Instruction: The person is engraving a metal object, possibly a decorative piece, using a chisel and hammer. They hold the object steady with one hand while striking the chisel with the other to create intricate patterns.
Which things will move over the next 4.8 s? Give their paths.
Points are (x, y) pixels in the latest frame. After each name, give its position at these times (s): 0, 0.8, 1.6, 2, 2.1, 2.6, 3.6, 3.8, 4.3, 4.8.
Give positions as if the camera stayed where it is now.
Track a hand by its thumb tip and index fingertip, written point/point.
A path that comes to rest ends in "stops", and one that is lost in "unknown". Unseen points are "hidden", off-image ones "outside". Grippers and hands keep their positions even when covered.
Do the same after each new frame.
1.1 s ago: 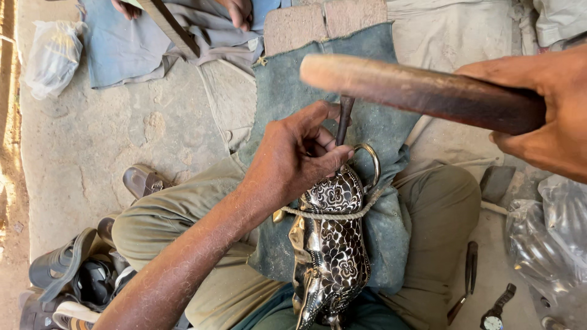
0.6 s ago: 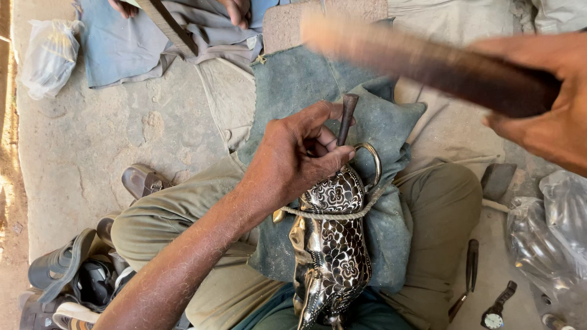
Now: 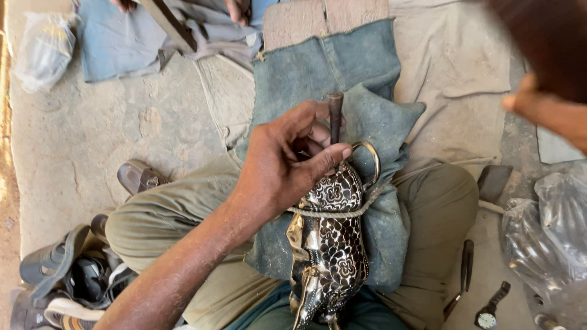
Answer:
wooden mallet stick: (546, 41) (452, 37) (548, 64) (445, 224) (439, 234) (433, 227) (515, 204) (489, 142) (442, 137) (480, 140)
metal chisel: (336, 124) (327, 134) (264, 143) (289, 185) (295, 189) (319, 213) (362, 190) (368, 196) stops
left hand: (345, 153)/(336, 125) (344, 157)/(319, 154) (300, 159)/(287, 148) (311, 206)/(303, 189) (315, 209)/(308, 197) (326, 246)/(326, 219) (358, 216)/(368, 174) (360, 218)/(378, 175) (356, 219)/(365, 174) (360, 221)/(366, 181)
right hand: (493, 96)/(488, 58) (481, 87)/(484, 45) (505, 131)/(530, 101) (427, 247)/(433, 233) (423, 258)/(429, 244) (416, 250)/(420, 236) (456, 235)/(475, 216) (473, 220)/(480, 193) (474, 208)/(464, 174) (462, 230)/(463, 204)

